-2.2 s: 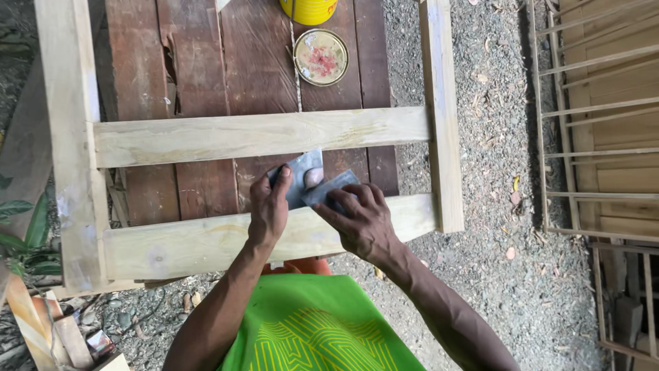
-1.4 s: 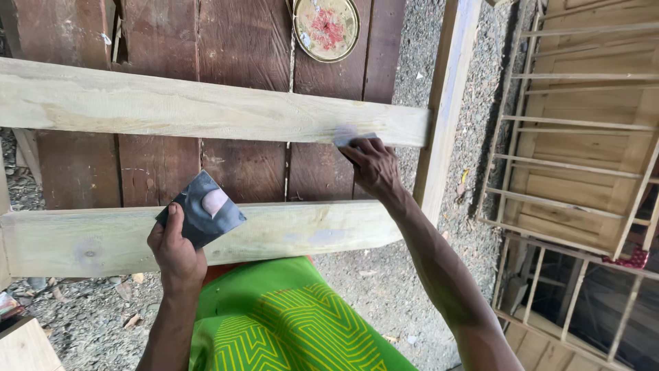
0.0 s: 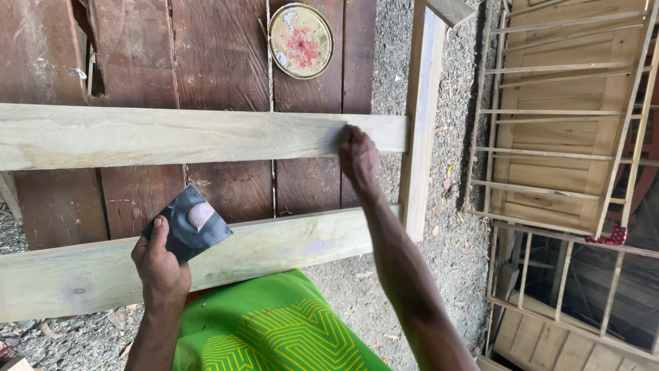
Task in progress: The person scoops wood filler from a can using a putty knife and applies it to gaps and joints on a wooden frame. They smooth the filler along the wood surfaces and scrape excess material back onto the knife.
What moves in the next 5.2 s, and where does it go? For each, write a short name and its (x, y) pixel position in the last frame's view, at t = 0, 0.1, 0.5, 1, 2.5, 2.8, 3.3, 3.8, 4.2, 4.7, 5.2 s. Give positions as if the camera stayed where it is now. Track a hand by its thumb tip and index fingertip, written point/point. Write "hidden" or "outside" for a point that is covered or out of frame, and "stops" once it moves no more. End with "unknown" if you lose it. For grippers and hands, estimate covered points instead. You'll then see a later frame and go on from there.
dark square metal scraper plate with a blob of filler: (187, 225) (183, 223) (150, 228) (225, 192) (114, 153) (117, 177) (116, 186) (116, 191) (105, 204) (97, 204) (122, 202)
gray rectangular metal putty knife blade: (343, 137) (321, 139) (237, 143) (269, 204) (285, 126) (279, 152) (276, 157) (301, 159) (341, 141) (314, 151) (374, 146)
left hand: (157, 219)/(166, 217) (152, 220)/(160, 218) (117, 222)/(128, 214) (201, 181)/(216, 175) (69, 147)/(85, 148) (74, 171)/(90, 171) (76, 181)/(92, 179) (76, 186)/(91, 184) (67, 199)/(79, 196) (56, 201)/(67, 196) (82, 199)/(93, 193)
right hand: (352, 133)/(347, 132) (324, 136)/(320, 135) (240, 152)/(238, 134) (281, 219)/(280, 197) (287, 143)/(272, 128) (289, 160)/(271, 148) (280, 173)/(262, 160) (303, 177)/(289, 163) (348, 148)/(346, 134) (317, 161)/(307, 148) (373, 150)/(368, 140)

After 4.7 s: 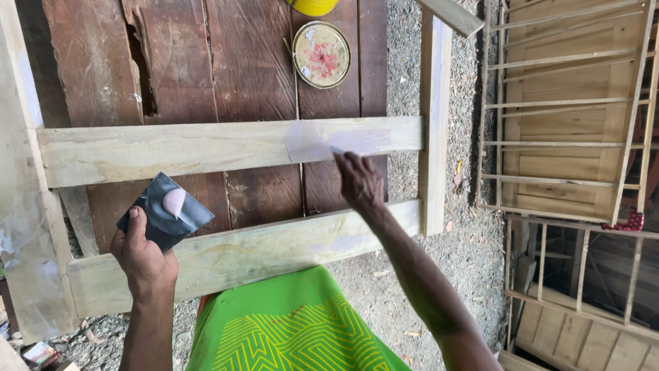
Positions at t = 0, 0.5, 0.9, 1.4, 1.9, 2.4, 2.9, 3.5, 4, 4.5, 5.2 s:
dark square metal scraper plate with a blob of filler: (165, 212) (184, 210) (171, 228) (153, 242) (136, 252) (134, 254) (134, 263) (140, 235) (91, 234) (57, 297) (80, 302)
gray rectangular metal putty knife blade: (342, 154) (395, 145) (328, 144) (220, 153) (233, 168) (253, 165) (199, 165) (144, 232) (132, 254) (84, 176) (126, 192)
left hand: (134, 211)/(141, 207) (155, 209)/(161, 203) (142, 225)/(146, 222) (120, 242)/(127, 235) (101, 258)/(110, 247) (100, 262)/(107, 254) (99, 271)/(110, 262) (115, 236)/(138, 230) (58, 250)/(83, 234) (26, 321)/(48, 300) (53, 324)/(78, 305)
right hand: (346, 163)/(336, 152) (395, 150)/(389, 140) (332, 143)/(331, 137) (224, 165)/(221, 148) (229, 206)/(212, 172) (258, 184)/(235, 173) (212, 181)/(189, 169) (176, 239)/(137, 233) (148, 263)/(118, 262) (110, 192)/(82, 178) (142, 204)/(107, 201)

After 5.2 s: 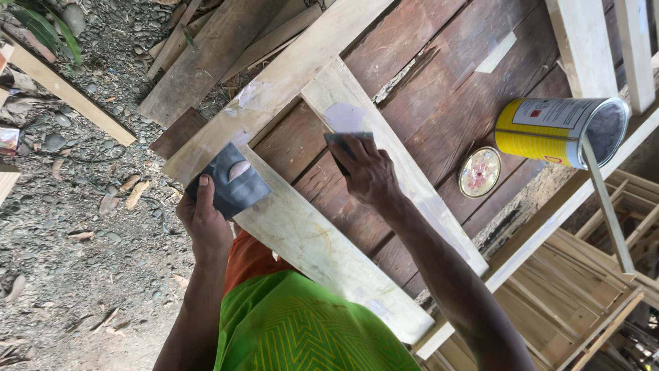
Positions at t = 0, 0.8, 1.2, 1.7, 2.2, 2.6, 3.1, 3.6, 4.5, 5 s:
dark square metal scraper plate with a blob of filler: (229, 180) (246, 189) (246, 189) (246, 202) (267, 203) (352, 199) (288, 201) (280, 210) (304, 204) (303, 204)
gray rectangular metal putty knife blade: (349, 148) (367, 146) (395, 180) (352, 99) (407, 194) (393, 217) (359, 116) (364, 147) (429, 215) (418, 197)
left hand: (201, 179)/(219, 179) (221, 185)/(236, 186) (220, 188)/(234, 184) (230, 210)/(225, 193) (243, 197)/(254, 195) (331, 186)/(339, 190) (266, 189)/(277, 190) (257, 197)/(263, 195) (289, 189)/(294, 185) (288, 188)/(293, 183)
right hand: (344, 164)/(331, 141) (377, 166)/(354, 150) (403, 198)/(382, 187) (373, 106)/(350, 97) (422, 201)/(397, 191) (395, 233)/(394, 212) (367, 123)/(348, 114) (374, 155)/(355, 154) (436, 226)/(425, 210) (418, 208)/(410, 190)

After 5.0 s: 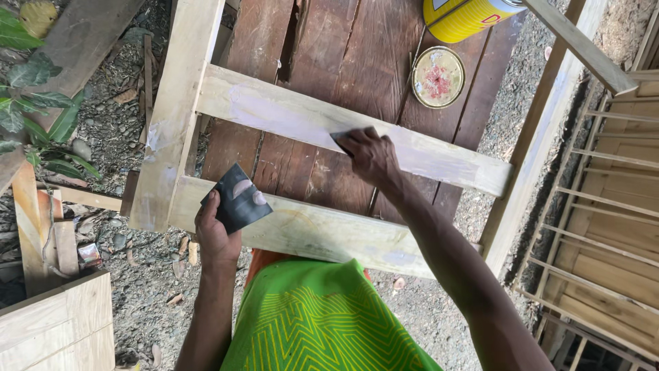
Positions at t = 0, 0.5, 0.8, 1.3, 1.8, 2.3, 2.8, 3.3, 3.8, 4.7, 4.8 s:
dark square metal scraper plate with a blob of filler: (237, 200) (248, 201) (248, 201) (351, 210) (340, 198) (347, 199) (435, 248) (454, 293) (503, 270) (534, 218) (526, 228)
gray rectangular metal putty knife blade: (348, 140) (340, 124) (337, 180) (389, 229) (434, 226) (422, 241) (478, 272) (532, 342) (556, 304) (632, 174) (634, 161)
left hand: (212, 193)/(219, 186) (223, 192)/(231, 185) (224, 191)/(236, 183) (345, 195)/(352, 195) (329, 182)/(337, 179) (341, 184)/(346, 182) (438, 238)/(430, 244) (448, 287)/(447, 276) (506, 269)/(498, 253) (525, 225)/(514, 216) (526, 238)/(514, 235)
right hand: (354, 150)/(337, 138) (351, 130)/(330, 125) (342, 182)/(330, 174) (385, 246)/(391, 230) (437, 229)/(446, 218) (431, 245)/(430, 234) (469, 292)/(472, 276) (537, 351)/(538, 345) (567, 310)/(562, 297) (640, 175)/(635, 159) (640, 163)/(639, 155)

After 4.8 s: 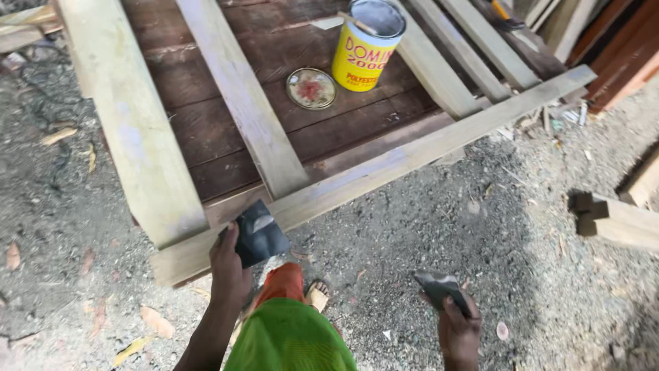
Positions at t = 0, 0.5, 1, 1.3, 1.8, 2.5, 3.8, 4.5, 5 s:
dark square metal scraper plate with a blob of filler: (257, 234) (209, 263) (195, 228) (207, 224) (208, 219) (208, 211) (218, 156) (178, 211) (182, 210)
gray rectangular metal putty knife blade: (441, 291) (306, 159) (273, 163) (271, 170) (268, 170) (263, 152) (234, 134) (251, 130) (255, 120)
left hand: (244, 241)/(238, 227) (178, 275)/(189, 259) (172, 244)/(184, 237) (186, 239)/(199, 232) (188, 235)/(202, 226) (188, 225)/(201, 219) (210, 159)/(214, 152) (167, 222)/(173, 218) (170, 219)/(175, 217)
right hand: (447, 300)/(448, 285) (337, 166)/(309, 172) (293, 166)/(276, 176) (291, 172)/(273, 181) (293, 172)/(275, 180) (288, 151)/(271, 163) (259, 137)/(232, 142) (274, 127)/(258, 140) (279, 118)/(260, 132)

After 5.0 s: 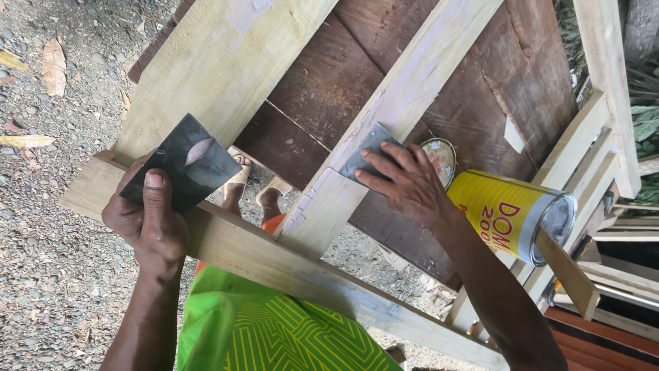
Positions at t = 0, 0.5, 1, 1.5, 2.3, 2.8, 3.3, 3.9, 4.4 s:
dark square metal scraper plate with a blob of filler: (182, 165) (183, 168) (184, 166) (298, 179) (168, 162) (173, 162) (172, 164) stops
gray rectangular metal putty knife blade: (370, 154) (374, 133) (384, 127) (364, 181) (393, 107) (396, 127) (358, 113) hidden hidden
left hand: (153, 171)/(165, 154) (154, 172)/(161, 154) (157, 170)/(168, 153) (287, 177)/(297, 161) (138, 171)/(153, 160) (146, 169)/(155, 152) (145, 173)/(156, 154) stops
right hand: (385, 184)/(356, 172) (390, 167)/(364, 154) (400, 166)/(373, 146) (371, 212)/(355, 197) (408, 137)/(383, 127) (409, 150)/(382, 133) (375, 110)/(368, 109) (313, 172)/(324, 169) (277, 230)/(285, 227)

